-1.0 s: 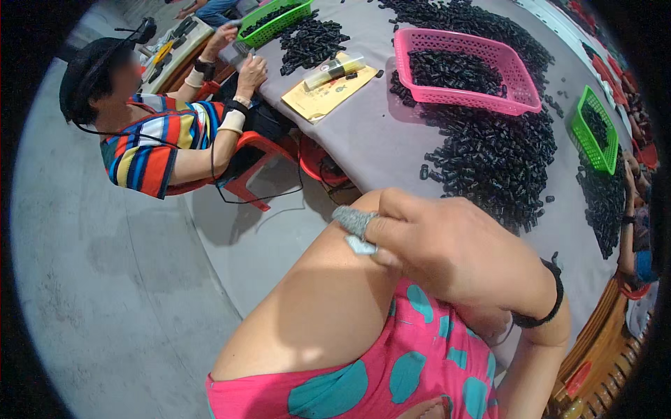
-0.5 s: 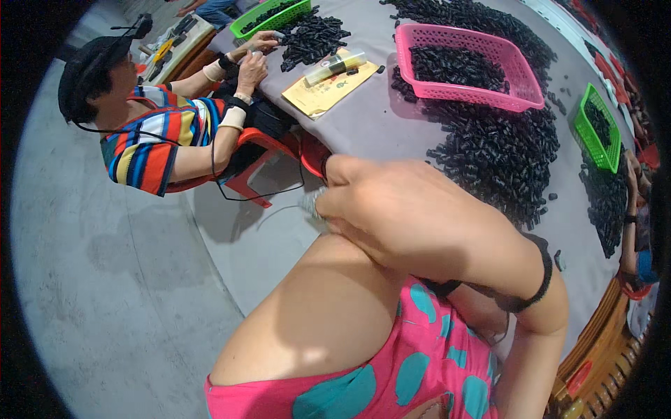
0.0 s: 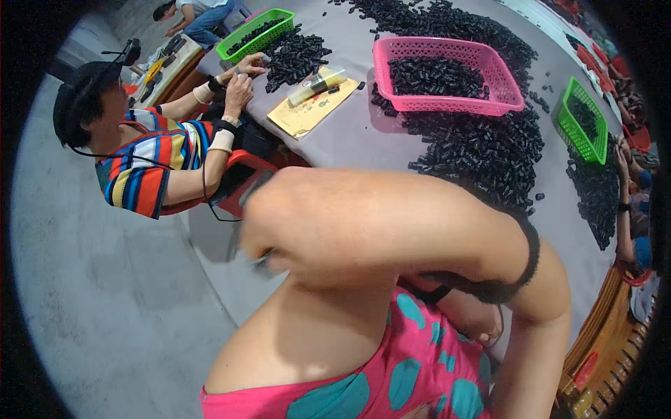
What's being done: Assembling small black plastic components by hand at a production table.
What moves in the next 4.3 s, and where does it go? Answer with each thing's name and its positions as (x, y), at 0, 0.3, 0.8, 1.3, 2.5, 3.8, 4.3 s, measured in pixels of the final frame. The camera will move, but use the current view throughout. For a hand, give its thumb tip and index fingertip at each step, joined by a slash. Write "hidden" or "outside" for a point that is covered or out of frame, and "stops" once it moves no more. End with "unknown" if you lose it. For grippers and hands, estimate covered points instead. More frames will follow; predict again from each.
small blade with white and blue wrapped handle: (263, 269) (263, 263) (262, 255) (262, 247) (492, 219) (486, 225) (495, 221)
small black plastic component: hidden hidden hidden hidden (479, 196) (468, 211) (464, 197)
right hand: (297, 262)/(310, 267) (284, 279)/(295, 274) (302, 270)/(310, 263) (290, 244)/(278, 235) (490, 225)/(490, 192) (481, 229)/(477, 208) (489, 223)/(486, 198)

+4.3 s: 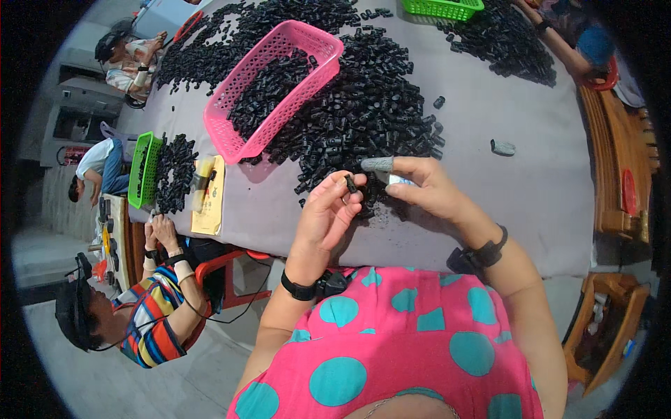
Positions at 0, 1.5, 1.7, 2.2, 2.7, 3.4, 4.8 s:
small blade with white and blue wrapped handle: (396, 180) (398, 176) (399, 176) (394, 186) (387, 204) stops
small black plastic component: (351, 184) (352, 191) (347, 190) (352, 188) (363, 192) (363, 196) (363, 200)
left hand: (341, 181)/(350, 175) (341, 187)/(351, 171) (337, 183)/(349, 169) (342, 186)/(352, 169) (352, 189)/(361, 167) (353, 191)/(363, 166) (355, 194)/(367, 166)
right hand: (389, 189)/(371, 168) (390, 184)/(375, 165) (390, 184)/(375, 165) (386, 195)/(371, 173) (382, 217)/(361, 184) (383, 215)/(364, 194) (382, 214)/(365, 197)

